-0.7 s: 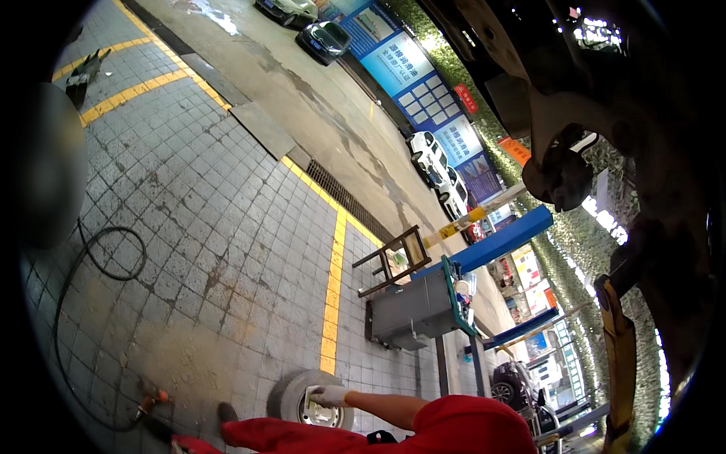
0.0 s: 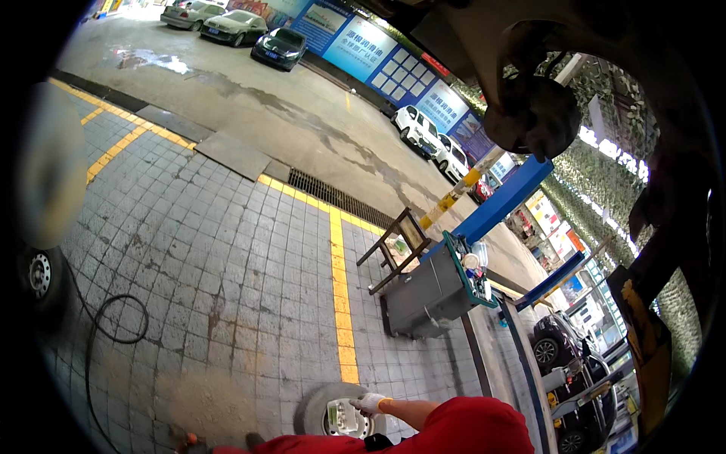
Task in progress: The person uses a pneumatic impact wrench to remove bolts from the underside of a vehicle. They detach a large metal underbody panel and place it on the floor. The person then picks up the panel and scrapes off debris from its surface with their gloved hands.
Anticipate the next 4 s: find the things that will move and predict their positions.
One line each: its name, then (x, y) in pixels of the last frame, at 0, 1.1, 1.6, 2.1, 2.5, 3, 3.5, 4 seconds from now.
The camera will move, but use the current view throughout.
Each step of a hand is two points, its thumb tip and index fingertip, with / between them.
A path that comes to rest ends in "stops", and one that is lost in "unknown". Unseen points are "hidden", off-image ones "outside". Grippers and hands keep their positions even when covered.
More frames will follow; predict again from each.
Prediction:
left hand: outside (166, 445)/(175, 443) (146, 428)/(160, 435) (130, 414)/(140, 424) (129, 417)/(139, 424) (131, 410)/(140, 420) (173, 338)/(179, 349) (258, 199)/(266, 209)
right hand: (345, 400)/(355, 409) (302, 374)/(307, 382) (293, 393)/(295, 396) (274, 394)/(277, 394) (269, 385)/(279, 388) (240, 391)/(246, 388) (240, 349)/(244, 346) (306, 324)/(313, 330)

